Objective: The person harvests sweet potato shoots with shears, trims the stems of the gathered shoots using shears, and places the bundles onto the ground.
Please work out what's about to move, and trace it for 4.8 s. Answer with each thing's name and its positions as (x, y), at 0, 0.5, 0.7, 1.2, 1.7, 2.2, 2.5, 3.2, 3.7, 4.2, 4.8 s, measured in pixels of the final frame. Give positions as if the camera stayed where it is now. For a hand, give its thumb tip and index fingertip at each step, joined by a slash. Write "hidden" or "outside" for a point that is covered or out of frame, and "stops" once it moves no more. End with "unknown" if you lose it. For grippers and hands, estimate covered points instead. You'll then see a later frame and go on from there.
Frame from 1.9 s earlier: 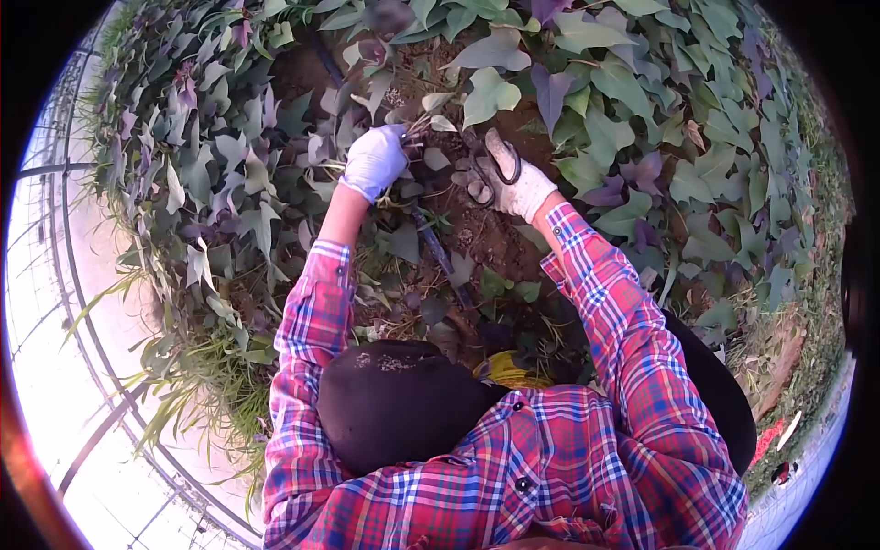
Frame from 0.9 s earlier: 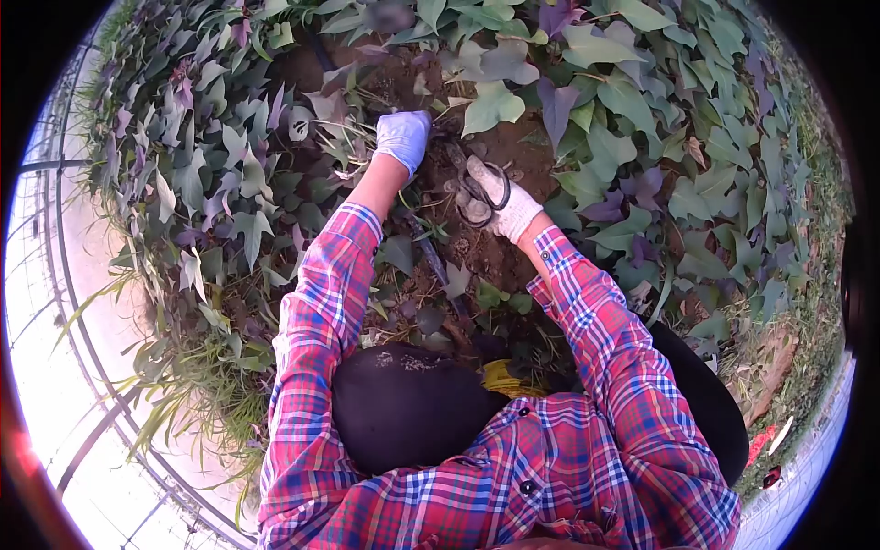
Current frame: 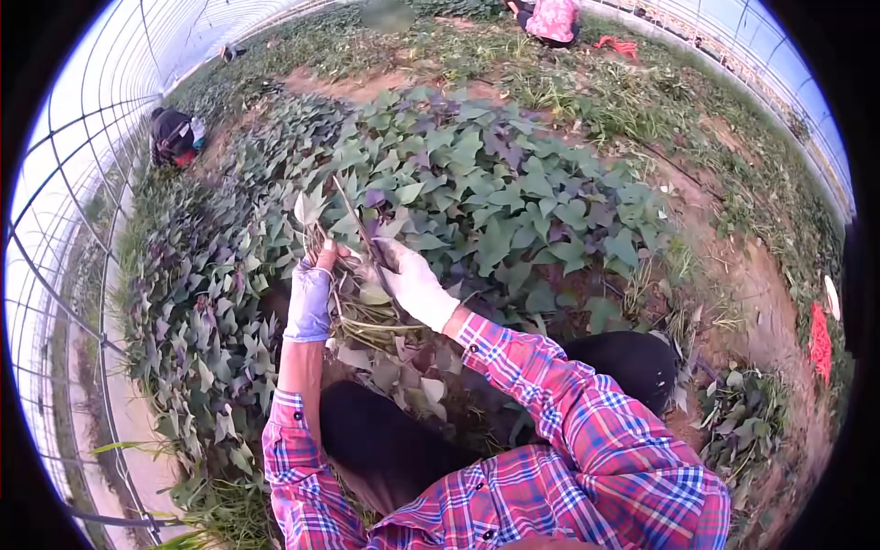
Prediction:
metal shears with loop handles: (369, 241) (425, 285) (426, 281) (427, 283) (434, 275) (431, 276) (429, 276) (419, 286) (416, 289) (445, 352) (437, 407)
bundle of sweet potato shoots: (360, 300) (408, 330) (396, 321) (399, 313) (407, 307) (408, 310) (405, 311) (401, 322) (402, 327) (441, 394) (426, 428)
left hand: (332, 244)/(347, 254) (405, 293)/(398, 265) (386, 299)/(384, 260) (376, 282)/(375, 256) (379, 273)/(381, 249) (384, 273)/(383, 255) (383, 274)/(383, 256) (376, 283)/(375, 263) (366, 279)/(373, 261) (420, 379)/(423, 346) (398, 416)/(398, 381)
right hand: (362, 271)/(369, 247) (412, 312)/(418, 271) (410, 306)/(411, 267) (418, 301)/(419, 268) (421, 296)/(421, 270) (419, 292)/(416, 273) (418, 293)/(415, 272) (411, 300)/(404, 285) (408, 309)/(401, 289) (442, 378)/(436, 366) (433, 427)/(422, 400)

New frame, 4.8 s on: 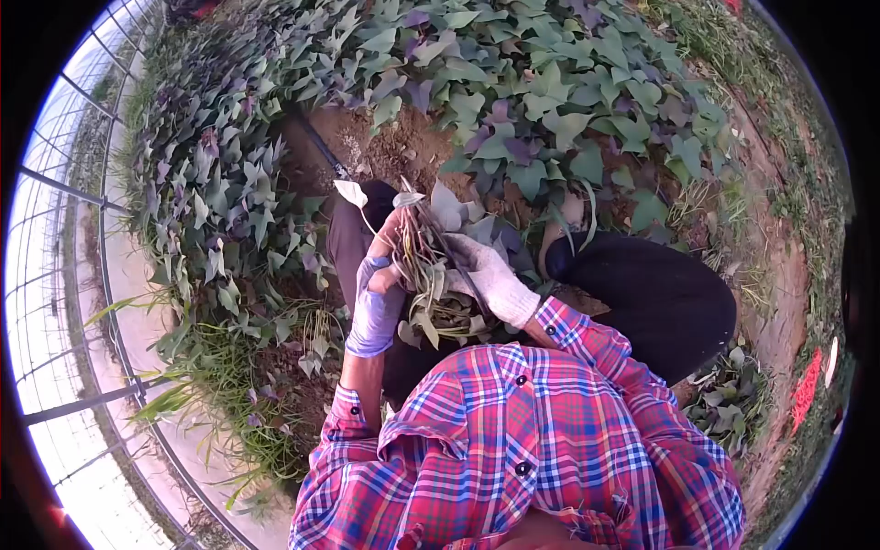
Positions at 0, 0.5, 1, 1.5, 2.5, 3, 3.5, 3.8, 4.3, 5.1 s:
metal shears with loop handles: (448, 252) (428, 227) (414, 198) (470, 219) (735, 221) (626, 193) (557, 213) (579, 154) (564, 152) (559, 145)
bundle of sweet potato shoots: (430, 275) (429, 265) (419, 259) (435, 278) (359, 175) (558, 136) (454, 155) (451, 167) (496, 155) (500, 153)
left hand: (399, 252)/(407, 210) (417, 252)/(414, 244) (411, 235)/(406, 211) (412, 266)/(402, 234) (297, 118)/(294, 104) (580, 134)/(574, 115) (464, 154)/(455, 143) (460, 159)/(451, 147) (516, 132)/(505, 131) (524, 131)/(506, 126)
right hand: (438, 276)/(432, 240) (447, 266)/(444, 235) (444, 267)/(454, 187) (459, 259)/(473, 198) (721, 242)/(721, 176) (624, 187)/(615, 200) (553, 211)/(555, 215) (575, 148)/(565, 158) (559, 141)/(553, 160) (566, 147)/(555, 148)

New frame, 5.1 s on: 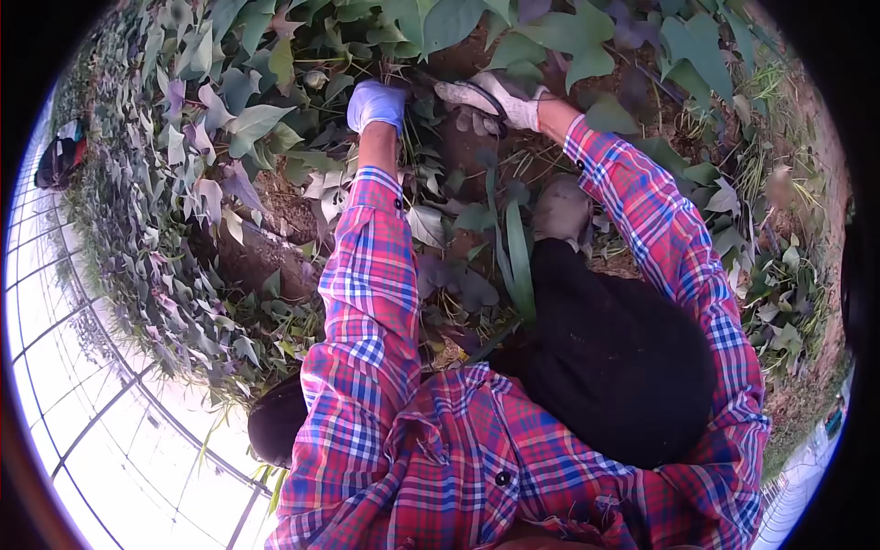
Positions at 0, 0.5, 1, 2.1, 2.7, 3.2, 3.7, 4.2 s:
metal shears with loop handles: (465, 92) (468, 93) (461, 99) (474, 123) (447, 95) (446, 91) (446, 93) (465, 131)
bundle of sweet potato shoots: (399, 137) (387, 150) (401, 153) (346, 209) (388, 141) (388, 144) (392, 141) (367, 148)
left hand: (410, 89)/(386, 94) (390, 105)/(371, 109) (404, 99)/(385, 110) (336, 171)/(328, 157) (384, 97)/(375, 101) (391, 94)/(376, 105) (380, 96)/(376, 102) (373, 113)/(368, 115)
right hand: (474, 95)/(463, 94) (531, 113)/(514, 102) (530, 97)/(503, 92) (523, 156)/(499, 131) (510, 103)/(487, 97) (492, 90)/(481, 91) (488, 91)/(484, 97) (470, 122)/(473, 108)

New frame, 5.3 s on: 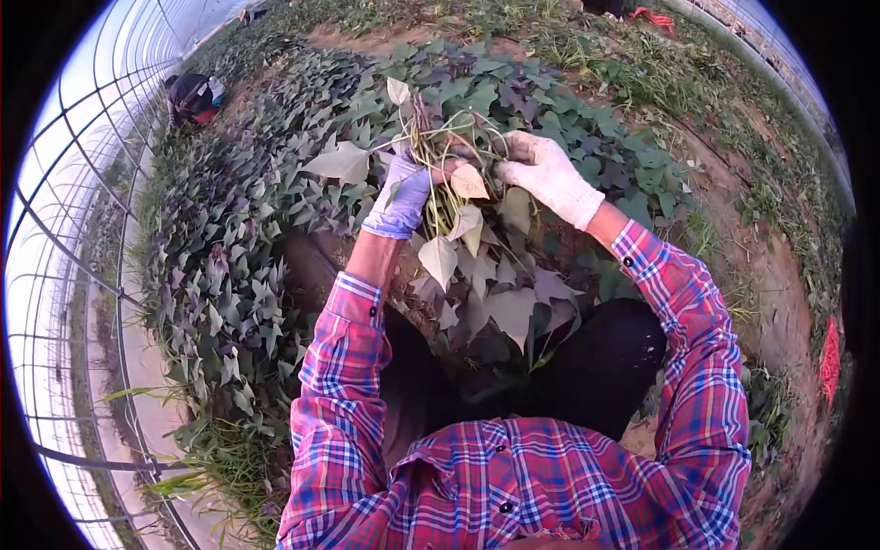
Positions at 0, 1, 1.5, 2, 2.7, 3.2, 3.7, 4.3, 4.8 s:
bundle of sweet potato shoots: (461, 199) (438, 193) (448, 200) (449, 202) (456, 212) (459, 206) (459, 198) (447, 201) (447, 203)
left hand: (459, 163)/(457, 141) (412, 165)/(433, 147) (430, 171)/(446, 147) (427, 173)/(446, 144) (436, 181)/(438, 153) (408, 171)/(427, 144) (409, 163)/(412, 150) (429, 168)/(429, 155) (429, 172)/(423, 156)
right hand: (501, 174)/(488, 152) (490, 155)/(482, 136) (463, 177)/(452, 159) (471, 172)/(463, 155) (471, 190)/(467, 183) (490, 175)/(478, 165) (489, 166)/(479, 161) (460, 170)/(450, 160) (446, 182)/(440, 164)

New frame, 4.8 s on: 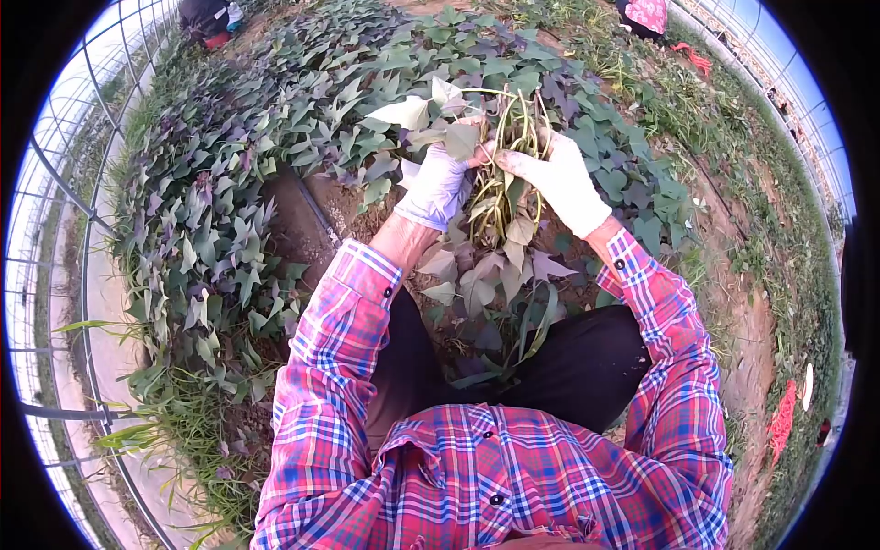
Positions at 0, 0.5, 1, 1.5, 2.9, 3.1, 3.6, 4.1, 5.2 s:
bundle of sweet potato shoots: (499, 179) (518, 177) (519, 178) (524, 182) (515, 205) (523, 200) (576, 195) (482, 166) (482, 186)
left hand: (488, 141)/(483, 123) (497, 142)/(502, 122) (495, 141)/(495, 119) (498, 138)/(501, 117) (506, 147)/(523, 117) (496, 138)/(503, 104) (519, 196)/(506, 189) (444, 135)/(446, 133) (436, 151)/(435, 152)
right hand: (509, 157)/(505, 137) (530, 150)/(524, 139) (535, 149)/(529, 138) (525, 154)/(516, 145) (506, 166)/(501, 159) (523, 151)/(517, 151) (527, 130)/(531, 154) (529, 144)/(530, 125) (666, 309)/(662, 303)

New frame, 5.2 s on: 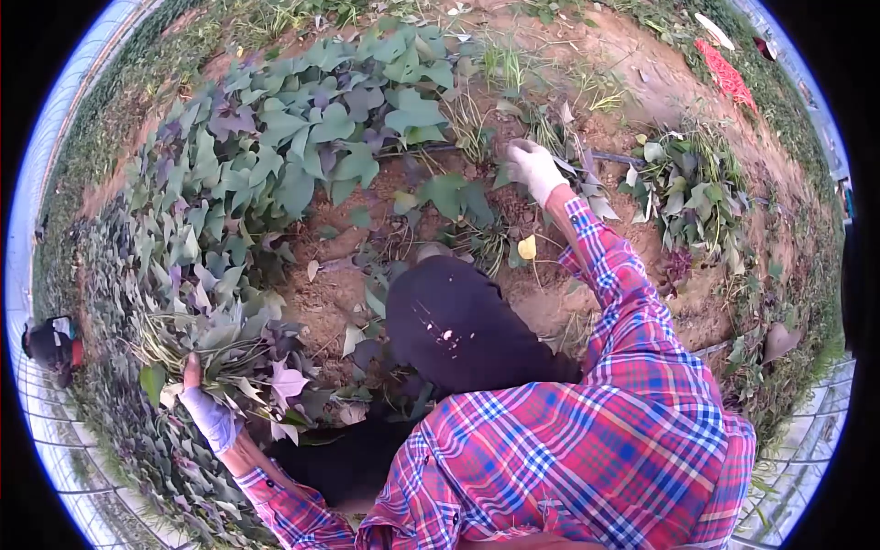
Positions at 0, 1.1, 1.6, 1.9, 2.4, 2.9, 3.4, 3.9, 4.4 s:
metal shears with loop handles: (337, 264) (337, 264) (337, 264) (337, 264) (337, 264) (337, 264) (341, 270) (310, 278) (461, 163)
bundle of sweet potato shoots: (220, 355) (333, 215) (585, 149) (656, 154) (579, 178) (557, 170) stops
left hand: (190, 356)/(196, 343) (309, 216)/(295, 198) (519, 131)/(504, 109) (379, 170)/(395, 162) (282, 212)/(343, 183) (445, 344)/(443, 346) (335, 394)/(327, 397) (292, 452)/(280, 456) (260, 440)/(274, 423)
right hand: (506, 146)/(501, 142) (446, 205)/(444, 152) (557, 175)/(558, 97) (650, 152)/(663, 124) (604, 193)/(611, 160) (457, 192)/(448, 186) (372, 266)/(343, 251) (342, 280)/(325, 272) (448, 156)/(443, 155)

